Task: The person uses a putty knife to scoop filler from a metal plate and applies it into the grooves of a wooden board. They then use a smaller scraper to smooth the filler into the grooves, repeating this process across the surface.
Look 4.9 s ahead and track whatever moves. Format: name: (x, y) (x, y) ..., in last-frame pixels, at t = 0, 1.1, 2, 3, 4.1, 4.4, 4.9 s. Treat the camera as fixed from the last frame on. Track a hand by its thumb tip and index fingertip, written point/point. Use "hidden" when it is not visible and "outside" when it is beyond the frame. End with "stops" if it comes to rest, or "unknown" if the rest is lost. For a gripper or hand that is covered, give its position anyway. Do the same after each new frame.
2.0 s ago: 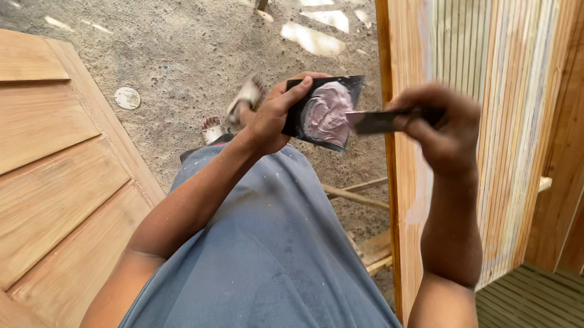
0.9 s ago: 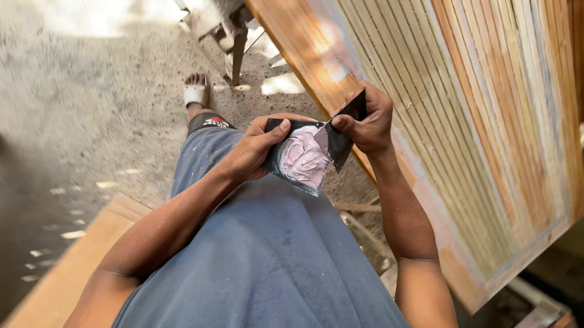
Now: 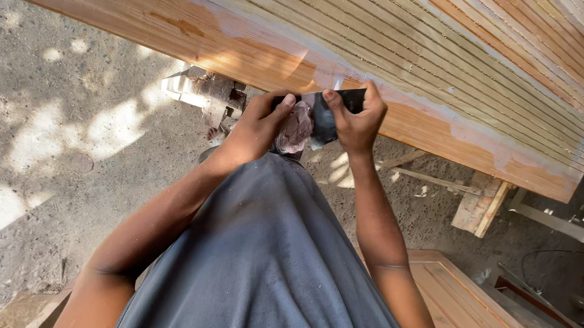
wide metal filler plate: (290, 123) (327, 122) (274, 142) (284, 104) (320, 100) (319, 90) (314, 70)
smaller dark metal scraper: (330, 113) (353, 160) (327, 111) (339, 114) (364, 123) (382, 61) (327, 98)
left hand: (293, 98)/(298, 96) (307, 100)/(333, 99) (261, 120)/(281, 114) (250, 88)/(273, 71) (302, 63)/(329, 61) (324, 52)/(334, 64) (315, 37)/(313, 50)
right hand: (326, 91)/(346, 104) (335, 186)/(337, 189) (323, 98)/(339, 90) (335, 105)/(328, 97) (362, 120)/(357, 106) (386, 34)/(418, 15) (328, 69)/(340, 78)

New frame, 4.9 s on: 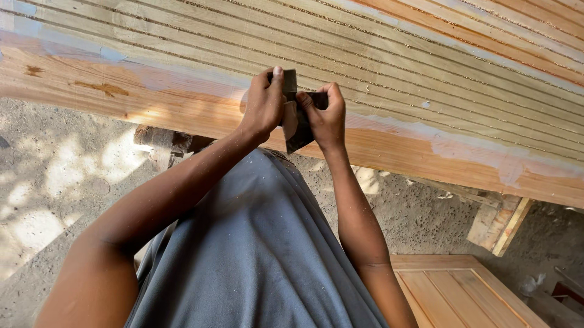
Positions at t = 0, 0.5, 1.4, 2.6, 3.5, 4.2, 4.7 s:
wide metal filler plate: (287, 96) (307, 107) (324, 108) (222, 37) (158, 91) (187, 78) outside
smaller dark metal scraper: (304, 120) (342, 132) (347, 124) (370, 58) (389, 9) (380, 11) outside
left hand: (279, 67)/(284, 77) (287, 88)/(310, 79) (314, 101)/(327, 93) (196, 12)/(213, 11) (145, 70)/(167, 82) (163, 51)/(189, 68) outside
right hand: (297, 94)/(314, 98) (332, 160)/(342, 159) (345, 151)/(337, 132) (371, 66)/(367, 49) (384, 28)/(382, 3) (374, 26)/(372, 4) (353, 10)/outside

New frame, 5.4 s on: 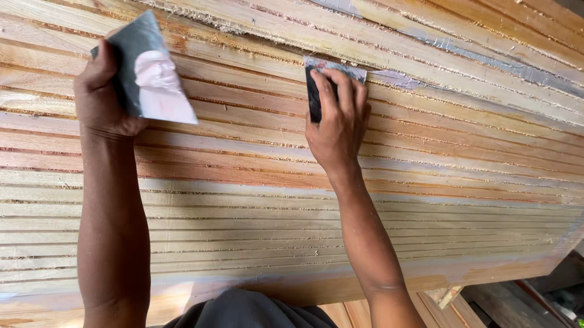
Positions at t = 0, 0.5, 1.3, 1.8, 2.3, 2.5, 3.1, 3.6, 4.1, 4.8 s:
wide metal filler plate: (148, 75) (145, 68) (184, 66) (248, 55) (220, 62) (217, 61) (200, 64) (184, 60) (264, 112) (201, 83)
smaller dark metal scraper: (330, 84) (330, 78) (344, 83) (299, 122) (338, 78) (335, 82) (346, 82) (361, 79) (320, 120) (389, 28)
left hand: (97, 37)/(130, 35) (100, 34)/(132, 39) (135, 40)/(164, 25) (204, 37)/(226, 23) (182, 27)/(209, 30) (178, 26)/(203, 29) (159, 30)/(185, 29) (139, 31)/(171, 33) (229, 96)/(258, 85) (160, 53)/(190, 51)
right hand: (312, 107)/(315, 71) (320, 108)/(315, 69) (334, 97)/(330, 72) (294, 138)/(283, 114) (323, 98)/(325, 66) (325, 101)/(324, 73) (338, 99)/(335, 71) (349, 98)/(349, 72) (320, 133)/(310, 125) (407, 30)/(385, 17)

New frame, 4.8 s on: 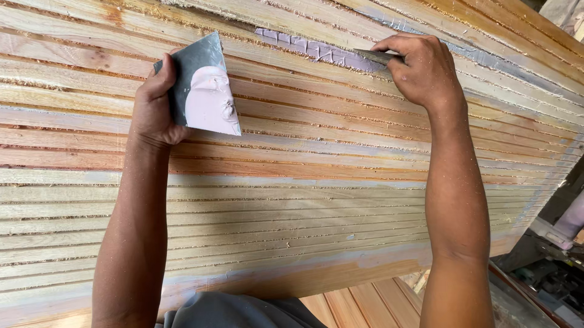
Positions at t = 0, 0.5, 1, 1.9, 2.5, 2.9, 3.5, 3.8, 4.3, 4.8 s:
wide metal filler plate: (203, 87) (203, 85) (212, 83) (250, 77) (259, 67) (260, 64) (267, 83) (278, 80) (265, 52) (201, 56)
smaller dark metal scraper: (380, 57) (371, 49) (372, 45) (353, 28) (336, 13) (324, 4) outside (378, 103) (342, 120) (372, 84)
left hand: (164, 53)/(195, 56) (164, 51)/(193, 53) (172, 46)/(201, 53) (216, 41)/(239, 44) (225, 35)/(248, 38) (225, 18)/(256, 22) (240, 44)/(265, 47) (251, 47)/(274, 45) (224, 22)/(246, 19) (164, 20)/(193, 19)
right hand: (395, 61)/(377, 48) (387, 54)/(367, 40) (386, 53)/(367, 39) (369, 37)/(346, 17) (356, 22)/(332, 2) (331, 13)/(322, 15) outside (370, 115)/(364, 84) (337, 140)/(330, 117) (355, 101)/(366, 75)

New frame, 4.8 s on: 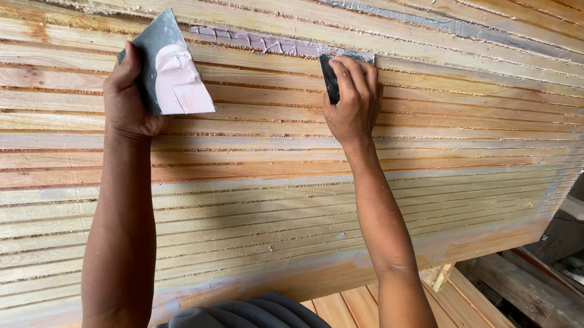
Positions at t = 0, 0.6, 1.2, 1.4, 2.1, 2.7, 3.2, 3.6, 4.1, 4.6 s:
wide metal filler plate: (169, 69) (166, 73) (161, 74) (162, 74) (181, 66) (202, 132) (167, 163) (161, 158) stops
smaller dark metal scraper: (341, 71) (347, 72) (353, 71) (353, 71) (367, 91) (315, 92) (290, 22) (290, 26) (283, 12) (264, 11)
left hand: (126, 42)/(155, 36) (122, 49)/(153, 43) (117, 50)/(149, 46) (116, 51)/(149, 45) (139, 40)/(175, 33) (156, 118)/(188, 103) (122, 152)/(146, 139) (118, 151)/(142, 138) (116, 151)/(141, 139) (119, 151)/(145, 140)
right hand: (329, 91)/(332, 62) (332, 87)/(336, 62) (342, 83)/(344, 63) (343, 84)/(343, 64) (367, 103)/(359, 80) (321, 93)/(305, 80) (292, 32)/(273, 13) (296, 35)/(275, 20) (293, 17)/(276, 3) (278, 19)/(258, 7)

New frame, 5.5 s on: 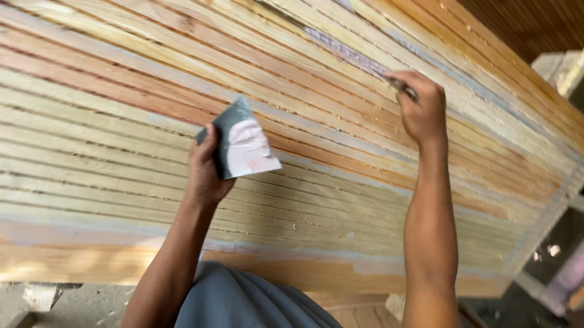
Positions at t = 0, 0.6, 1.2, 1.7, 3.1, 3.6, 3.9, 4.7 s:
wide metal filler plate: (239, 142) (310, 146) (299, 120) (262, 49) (167, 28) (171, 23) (183, 24) outside
smaller dark metal scraper: (400, 86) (360, 162) (327, 124) (313, 127) outside (291, 11) (275, 17) (267, 16)
left hand: (209, 122)/(232, 119) (286, 113)/(307, 115) (314, 79)/(307, 97) (256, 22)/(269, 23) outside/(160, 0) outside outside outside
right hand: (399, 91)/(385, 73) (366, 161)/(366, 151) (330, 94)/(344, 107) (327, 128)/(334, 132) (310, 1)/outside (289, 19)/(288, 5) (276, 26)/outside (256, 29)/outside

